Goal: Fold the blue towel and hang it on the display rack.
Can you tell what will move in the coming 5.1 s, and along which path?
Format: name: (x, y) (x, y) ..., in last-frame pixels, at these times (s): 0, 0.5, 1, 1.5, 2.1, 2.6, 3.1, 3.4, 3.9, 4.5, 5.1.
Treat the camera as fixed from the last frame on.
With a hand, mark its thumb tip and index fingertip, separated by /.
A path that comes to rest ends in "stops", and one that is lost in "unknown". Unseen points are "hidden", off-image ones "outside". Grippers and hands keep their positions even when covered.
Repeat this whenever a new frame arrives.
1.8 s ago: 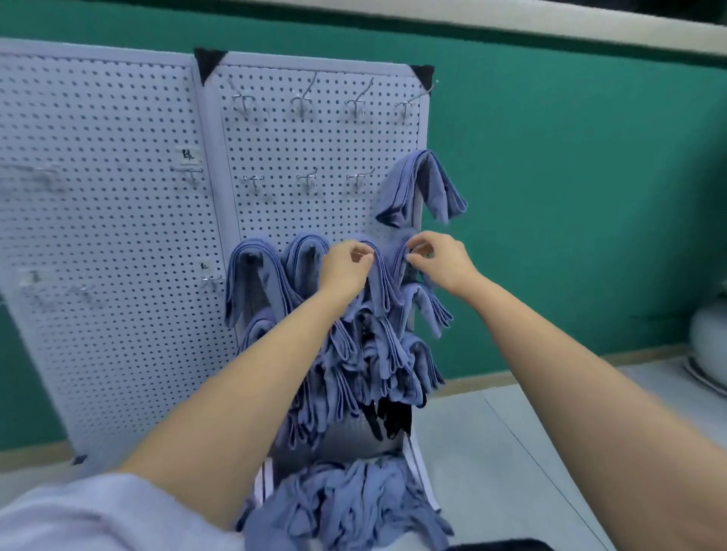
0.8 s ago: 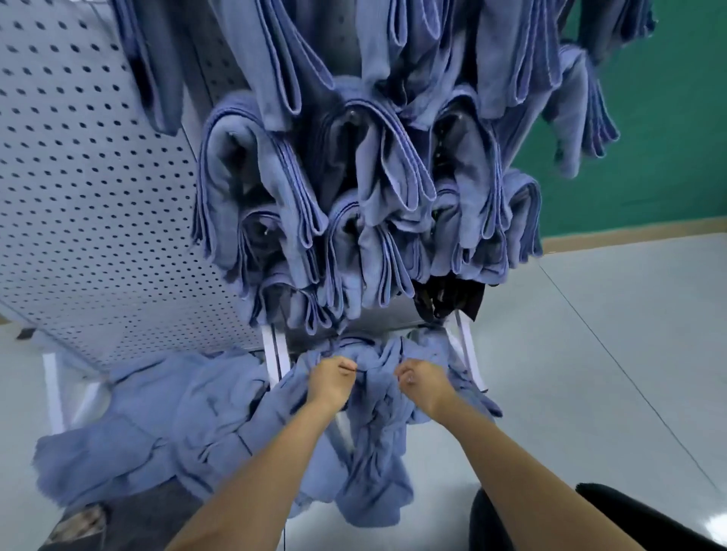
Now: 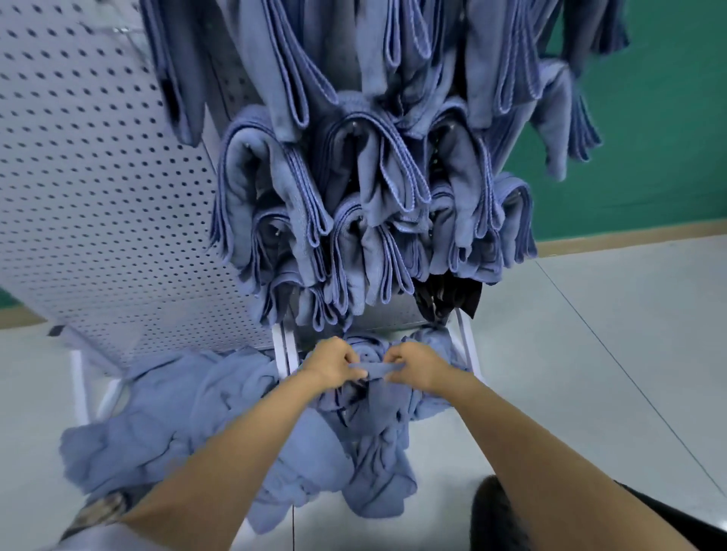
blue towel: (373, 392) (351, 380) (310, 475) (283, 349) (273, 333) (296, 358) (296, 375) (300, 383) (301, 375) (283, 352) (271, 362)
left hand: (364, 374)/(353, 379) (324, 239)/(336, 266) (353, 376)/(342, 356) (241, 237)/(281, 262) (163, 173)/(216, 194) (165, 287)/(145, 307) (111, 279)/(124, 287) (103, 290)/(124, 296) (153, 319)/(141, 290) (88, 269)/(78, 295) (228, 255)/(233, 251)
right hand: (383, 378)/(384, 373) (405, 326)/(438, 321) (320, 252)/(303, 254) (339, 251)/(336, 241) (331, 269)/(325, 273) (416, 216)/(417, 228) (433, 248)/(455, 261) (426, 238)/(458, 257) (429, 293)/(418, 255) (448, 234)/(449, 256) (309, 246)/(306, 244)

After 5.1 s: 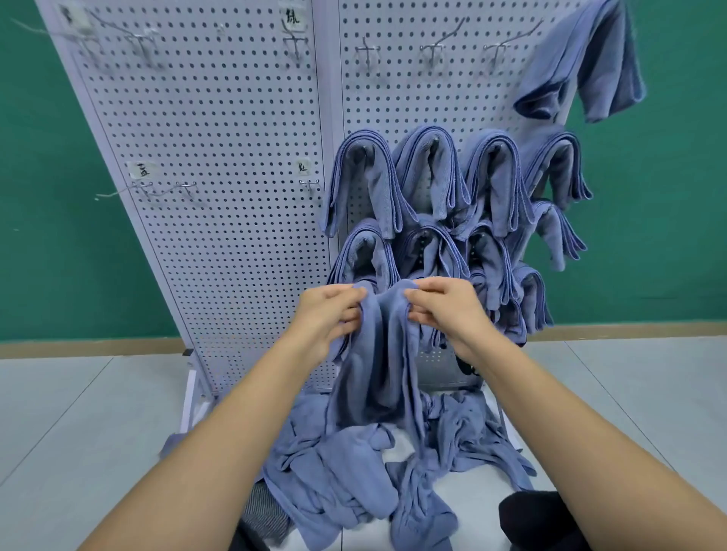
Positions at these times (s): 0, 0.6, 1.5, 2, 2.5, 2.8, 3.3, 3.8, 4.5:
blue towel: (378, 354) (383, 365) (418, 359) (412, 235) (386, 327) (373, 342) (369, 310) (392, 297) (458, 181)
left hand: (364, 293)/(365, 292) (385, 295)/(390, 293) (372, 315)/(369, 309) (372, 314)/(385, 331) (310, 306)/(318, 318) (292, 325)/(299, 327) (261, 308)/(270, 296) (318, 293)/(286, 294) (408, 140)/(408, 152)
right hand: (405, 292)/(404, 291) (413, 316)/(392, 295) (411, 283)/(422, 289) (446, 121)/(455, 140) (465, 289)/(454, 305) (453, 320)/(446, 325) (471, 304)/(466, 299) (472, 276)/(482, 272) (464, 69)/(470, 63)

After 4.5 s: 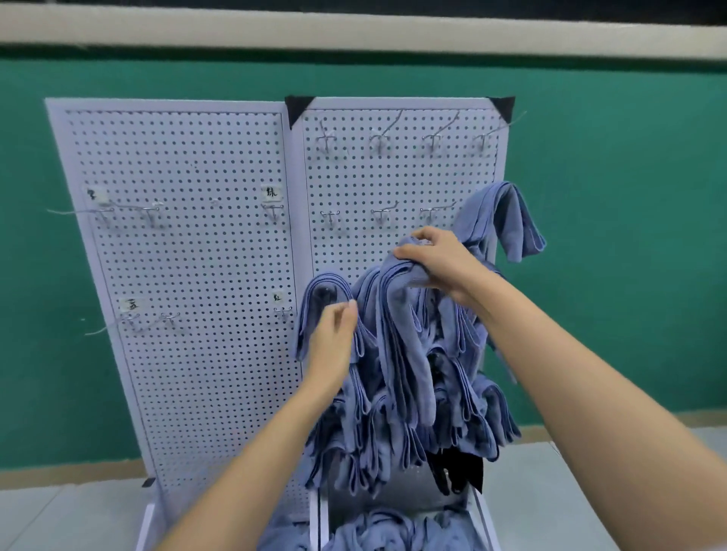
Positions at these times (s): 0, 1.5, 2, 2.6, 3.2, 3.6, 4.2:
blue towel: (402, 324) (460, 243) (460, 187) (436, 221) (435, 233) stops
left hand: (354, 301)/(357, 305) (451, 233)/(458, 220) (441, 177)/(454, 175) (421, 224)/(431, 200) (430, 275)/(423, 262) (384, 414)/(389, 409) outside
right hand: (393, 250)/(399, 243) (489, 239)/(471, 227) (489, 175)/(474, 172) (462, 227)/(459, 211) (449, 277)/(453, 257) (425, 435)/(423, 420) outside

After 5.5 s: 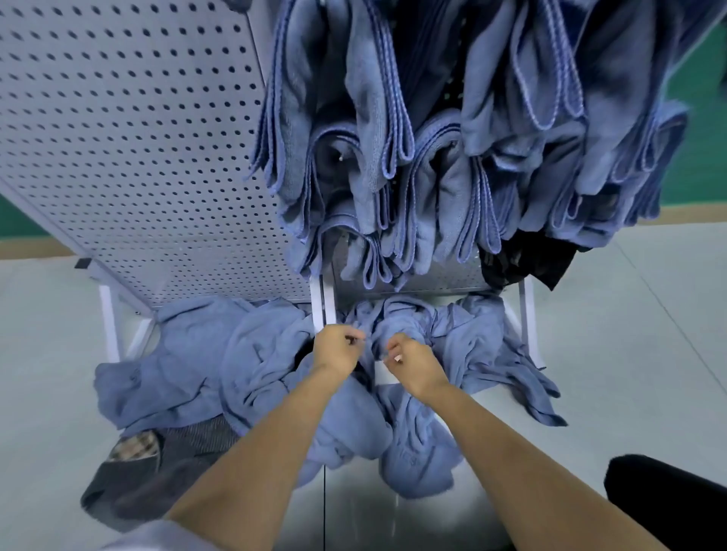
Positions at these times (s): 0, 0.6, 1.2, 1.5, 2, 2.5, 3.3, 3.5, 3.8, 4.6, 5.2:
blue towel: (359, 339) (378, 372) (412, 358) (379, 375) (399, 394) (355, 345) (414, 314) (401, 340) (396, 398) (385, 327) (367, 321)
left hand: (355, 343)/(364, 340) (380, 170)/(392, 146) (431, 285)/(412, 274) (464, 370)/(413, 334) (359, 181)/(400, 217) (304, 190)/(311, 192) (202, 200)/(246, 207) (193, 219)/(231, 227) (191, 185)/(196, 226) (176, 229)/(201, 241) (130, 164)/(104, 203)
right hand: (388, 360)/(386, 350) (392, 270)/(410, 276) (498, 244)/(496, 227) (506, 163)/(503, 146) (478, 206)/(472, 220) (547, 170)/(514, 188) (684, 136)/(673, 168) (634, 185)/(655, 229) (611, 195)/(637, 225) (591, 249)/(575, 216) (629, 161)/(675, 186)

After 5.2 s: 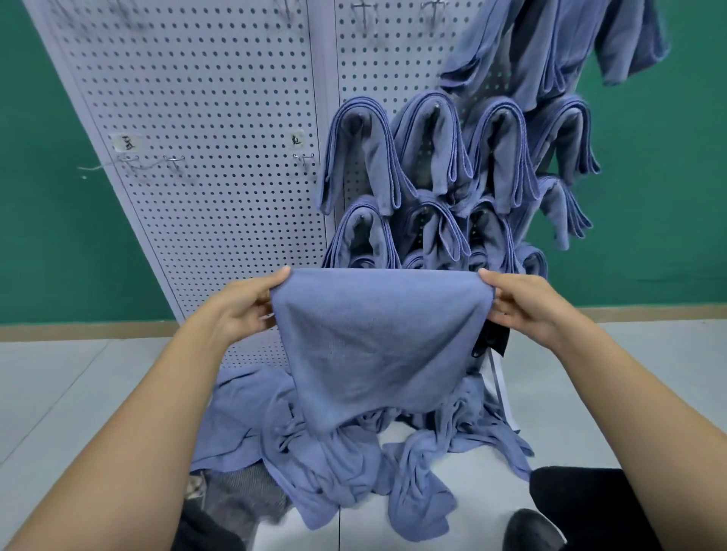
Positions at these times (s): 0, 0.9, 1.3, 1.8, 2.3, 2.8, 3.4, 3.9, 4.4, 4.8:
blue towel: (378, 341) (390, 350) (385, 340) (397, 341) (407, 361) (396, 255) (380, 329) (353, 350) (353, 311) (362, 312)
left hand: (295, 274)/(287, 286) (395, 280)/(393, 269) (376, 280)/(390, 278) (365, 275)/(376, 274) (374, 290)/(371, 286) (365, 332)/(360, 348) (281, 314)/(293, 322) (245, 335)/(261, 337) (228, 308)/(239, 297) (235, 282)/(250, 304)
right hand: (475, 275)/(488, 283) (410, 291)/(391, 274) (405, 319)/(408, 297) (417, 296)/(430, 286) (407, 276)/(416, 289) (408, 165)/(413, 183) (481, 283)/(470, 302) (449, 331)/(442, 337) (478, 306)/(466, 304) (479, 283)/(474, 300)

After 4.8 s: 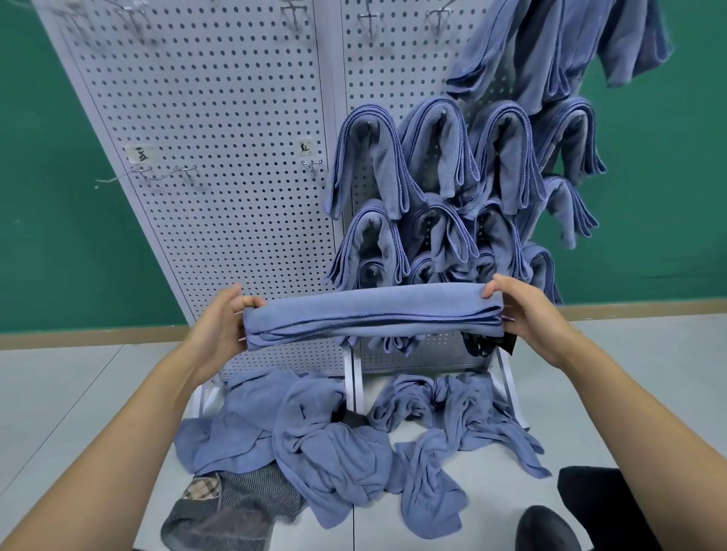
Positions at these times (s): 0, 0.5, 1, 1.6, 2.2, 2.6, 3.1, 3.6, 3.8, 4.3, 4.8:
blue towel: (375, 315) (403, 264) (452, 224) (454, 179) outside outside (460, 10) (458, 29) (455, 33) (452, 57) (452, 57)
left hand: (250, 288)/(265, 309) (315, 329)/(318, 320) (485, 266)/(413, 222) (421, 151)/(424, 144) outside outside (443, 1)/outside (438, 60)/(427, 40) (433, 70)/(405, 43) (436, 92)/(408, 70) (419, 316)/(425, 313)
right hand: (488, 284)/(484, 301) (480, 184)/(475, 176) (468, 127)/(465, 123) (484, 162)/(475, 141) outside outside (472, 25)/(480, 18) (480, 57)/(492, 61) (476, 65)/(492, 59) (474, 101)/(488, 79) (474, 319)/(471, 316)

